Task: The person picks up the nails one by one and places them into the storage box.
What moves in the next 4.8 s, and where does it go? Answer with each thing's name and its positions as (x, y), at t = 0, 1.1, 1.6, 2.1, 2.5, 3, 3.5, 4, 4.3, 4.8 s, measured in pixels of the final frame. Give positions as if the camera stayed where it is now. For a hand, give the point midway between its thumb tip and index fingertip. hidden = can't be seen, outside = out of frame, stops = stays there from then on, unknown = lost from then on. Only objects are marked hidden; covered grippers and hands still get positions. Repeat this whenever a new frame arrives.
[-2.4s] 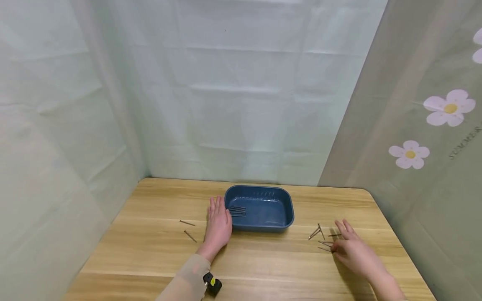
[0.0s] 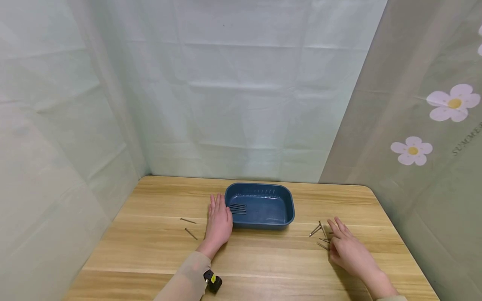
long dark metal nail: (324, 247) (321, 239) (320, 238) (315, 235) (307, 231) (286, 221) (272, 216) (262, 211) (257, 211) (254, 213)
right hand: (328, 254) (324, 246) (322, 242) (317, 238) (308, 233) (289, 225) (274, 219) (265, 212) (260, 213) (257, 212)

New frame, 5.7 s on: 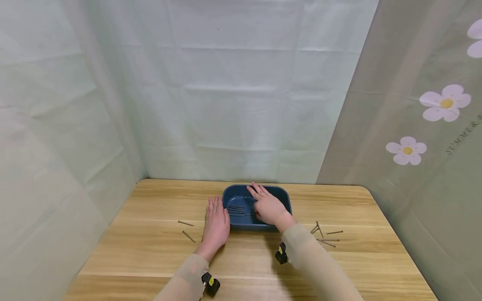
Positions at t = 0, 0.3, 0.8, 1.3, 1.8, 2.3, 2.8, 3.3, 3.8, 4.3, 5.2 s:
right hand: (251, 215) (250, 214) (268, 212) (310, 235) (327, 248) (327, 250) (329, 251) (332, 254) (331, 253) stops

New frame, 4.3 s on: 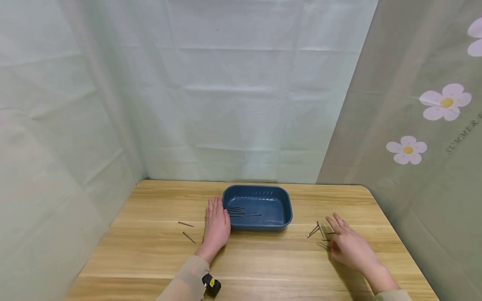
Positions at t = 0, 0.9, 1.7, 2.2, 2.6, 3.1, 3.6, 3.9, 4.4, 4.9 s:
long dark metal nail: (324, 246) (323, 244) (321, 240) (316, 236) (301, 229) (273, 217) (256, 214) (251, 213) stops
right hand: (329, 252) (327, 250) (324, 246) (317, 240) (301, 232) (276, 221) (260, 214) (255, 214) (253, 212) (254, 210)

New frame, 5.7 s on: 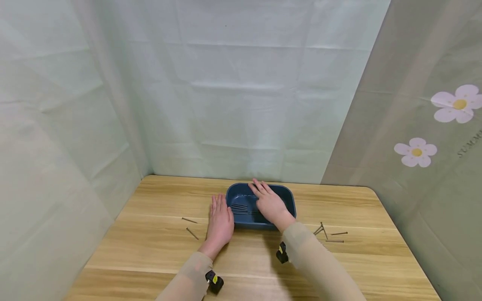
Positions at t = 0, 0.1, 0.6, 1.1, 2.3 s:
right hand: (257, 208) (257, 208) (251, 205) (250, 208) (270, 210)

